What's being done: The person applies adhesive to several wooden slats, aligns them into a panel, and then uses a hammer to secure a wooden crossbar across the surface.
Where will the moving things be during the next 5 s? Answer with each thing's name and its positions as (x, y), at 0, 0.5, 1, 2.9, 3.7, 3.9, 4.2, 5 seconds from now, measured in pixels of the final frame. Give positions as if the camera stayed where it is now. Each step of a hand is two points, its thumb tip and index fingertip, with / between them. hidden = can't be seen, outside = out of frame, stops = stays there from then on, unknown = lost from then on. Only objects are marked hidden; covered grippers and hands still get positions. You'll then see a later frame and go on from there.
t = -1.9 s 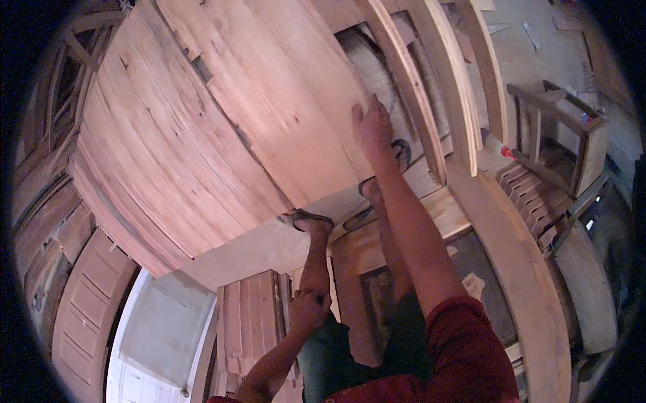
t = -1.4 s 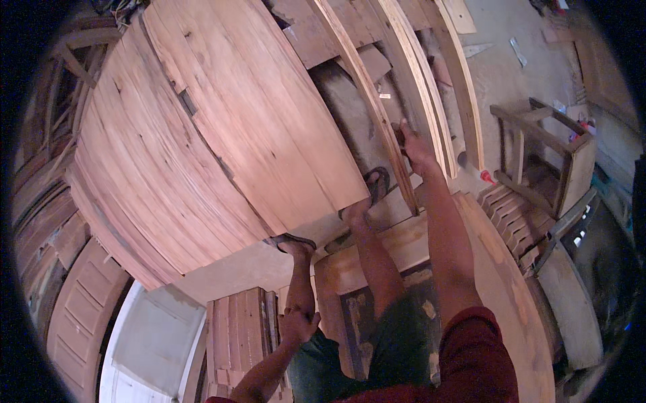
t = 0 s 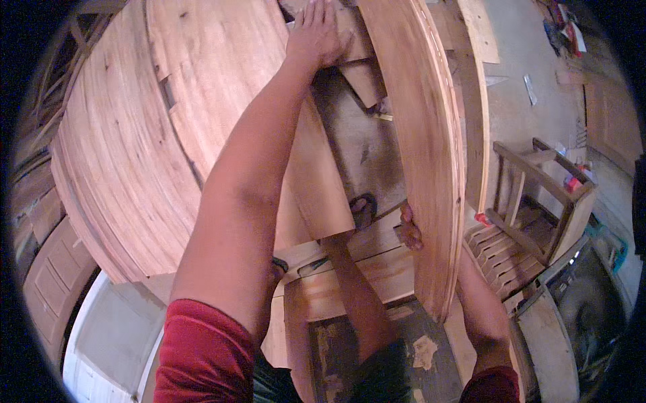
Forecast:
reddish streaked wooden plank: (414, 86) (380, 57) (351, 31) (360, 89) stops
wooden plank with dark knot: (445, 44) (445, 44) (445, 44) (445, 44) (445, 44) (445, 44) (476, 138) (446, 115)
left hand: (356, 38)/(339, 6) (323, 297)/(327, 283) (276, 340)/(264, 334) (313, 343)/(302, 329) (303, 343)/(290, 328) (307, 346)/(292, 333) (325, 346)/(306, 336) (322, 347)/(307, 335)
right hand: (453, 191)/(418, 210) (413, 162)/(396, 176) (396, 130)/(409, 142) (424, 251)/(426, 241) (441, 241)/(433, 237) (431, 216)/(421, 216) (430, 198)/(410, 205) (425, 188)/(416, 186)

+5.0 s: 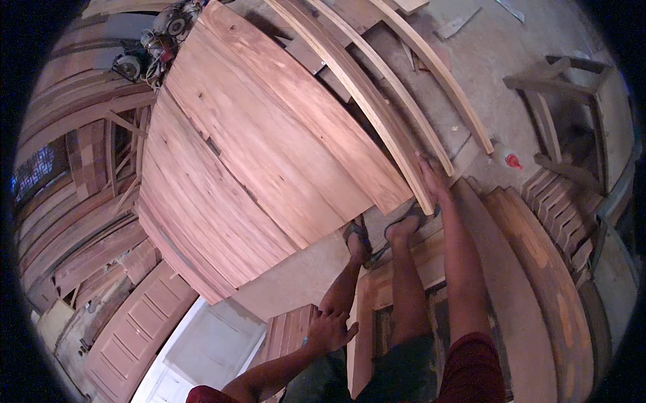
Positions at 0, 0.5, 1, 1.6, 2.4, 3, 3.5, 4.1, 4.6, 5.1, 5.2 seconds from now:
narrow greyish wooden slat: (381, 66) (381, 66) (381, 66) (381, 66) (392, 73) (377, 66) (371, 63) (374, 66) (374, 68) (344, 53) (348, 53)
right hand: (414, 152)/(416, 154) (417, 147)/(429, 150) (420, 145)/(436, 145) (410, 147)/(428, 146) (467, 151)/(454, 154) (441, 140)/(434, 138) (429, 128)/(431, 123) (433, 133)/(433, 129) (423, 130)/(425, 122) (423, 130)/(423, 125) (428, 131)/(427, 127)

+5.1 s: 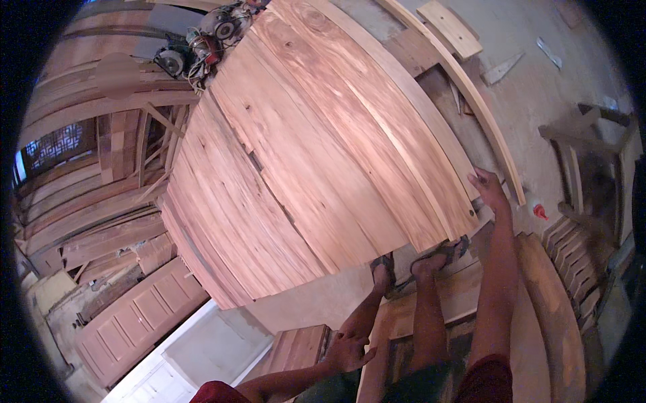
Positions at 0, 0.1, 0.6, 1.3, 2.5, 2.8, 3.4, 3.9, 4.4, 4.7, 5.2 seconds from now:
narrow greyish wooden slat: (407, 88) (410, 88) (418, 83) (445, 110) (428, 106) (431, 99) stops
pale yellow wooden slat: (460, 77) (460, 77) (460, 77) (460, 77) (460, 77) (460, 77) (479, 102) (463, 80) (439, 82) (441, 80) (450, 96)
left hand: (377, 351)/(366, 343) (379, 350)/(368, 343) (377, 353)/(368, 344) (379, 352)/(369, 344) (388, 348)/(374, 343) (392, 348)/(377, 343) (398, 350)/(385, 345) stops
right hand: (471, 175)/(471, 170) (475, 177)/(474, 172) (471, 152)/(477, 143) (455, 135)/(457, 122) (452, 143)/(454, 128) (526, 121)/(518, 124) (496, 131)/(492, 141) (491, 133)/(498, 139) (475, 130)/(485, 137) (474, 125)/(484, 133) (470, 126)/(479, 131)

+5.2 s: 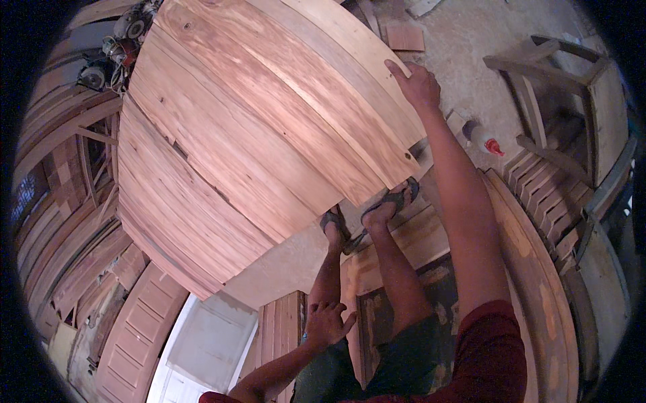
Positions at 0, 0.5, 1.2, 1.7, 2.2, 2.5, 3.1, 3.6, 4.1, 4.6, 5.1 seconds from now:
pale yellow wooden slat: (355, 36) (355, 31) (299, 1) stops
reddish-brown wooden block: (406, 37) (406, 37) (406, 37) (406, 37) (406, 37) (406, 37) (406, 37) (406, 37) (406, 37) (406, 37) (414, 51)
left hand: (356, 315)/(342, 309) (357, 316)/(344, 308) (336, 315)/(325, 299) (335, 293)/(322, 256) (441, 67)/(390, 95) unknown
right hand: (386, 64)/(402, 69) (384, 65)/(400, 66) (416, 304)/(423, 290) (456, 347)/(459, 332) (507, 327)/(504, 318) (619, 202)/(609, 204) unknown

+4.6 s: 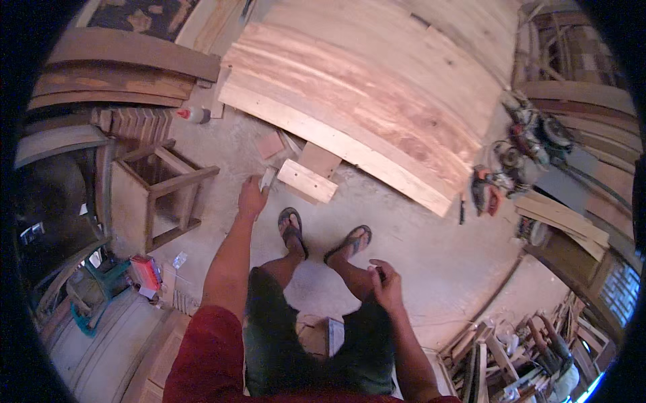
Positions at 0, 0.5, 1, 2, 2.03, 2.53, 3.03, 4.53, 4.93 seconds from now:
reddish-brown wooden block: (270, 145) (259, 141) (308, 151) (318, 156) stops
long grey wooden wedge: (268, 180) (268, 180) (268, 180) (268, 180) (268, 180) (287, 177) (374, 183) (358, 188) (345, 175)
grey wooden wedge: (289, 143) (289, 143) (289, 143) (289, 143) (289, 143) (289, 143) (289, 143) (271, 142) (282, 144)
left hand: (267, 188)/(259, 174) (256, 147)/(246, 132) (294, 156)/(301, 138) (258, 176)/(249, 163) (259, 184)/(251, 170) (264, 184)/(268, 173) (264, 156)/(264, 148) (266, 132)/(255, 124) (272, 139)/(255, 128)
right hand: (369, 270)/(373, 261) (364, 234)/(373, 219) (351, 238)/(360, 223) (356, 244)/(364, 228) (356, 243)/(364, 227) (326, 204)/(331, 174) (374, 226)/(381, 205) (376, 205)/(376, 195) (370, 192)/(372, 181)

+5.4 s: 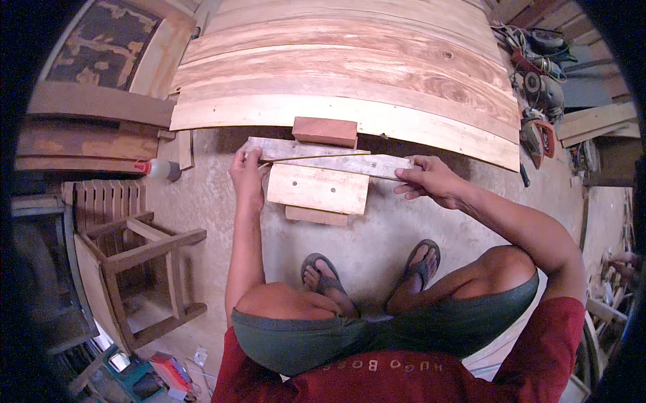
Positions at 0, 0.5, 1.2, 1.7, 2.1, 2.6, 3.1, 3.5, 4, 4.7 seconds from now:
long grey wooden wedge: (353, 164) (352, 165) (378, 174) (381, 176) (425, 215) (436, 222) stops
grey wooden wedge: (298, 150) (302, 150) (276, 160) (216, 153) (209, 131) (462, 138) (466, 175) (452, 165) (463, 138) (425, 134)
left hand: (259, 148)/(254, 142) (287, 147)/(260, 139) (237, 152)/(238, 157) (225, 174)/(243, 176) (203, 186)/(222, 174) (399, 170)/(390, 148) (437, 224)/(441, 186) (439, 196)/(441, 173) (443, 151)/(438, 137) (397, 126)/(383, 126)
right hand: (397, 169)/(396, 171) (384, 171)/(391, 179) (422, 180)/(427, 188) (424, 181)/(424, 180) (454, 228)/(453, 219) (459, 164)/(439, 149) (455, 205)/(441, 214) (462, 198)/(451, 203) (449, 182)/(449, 172) (434, 224)/(444, 226)

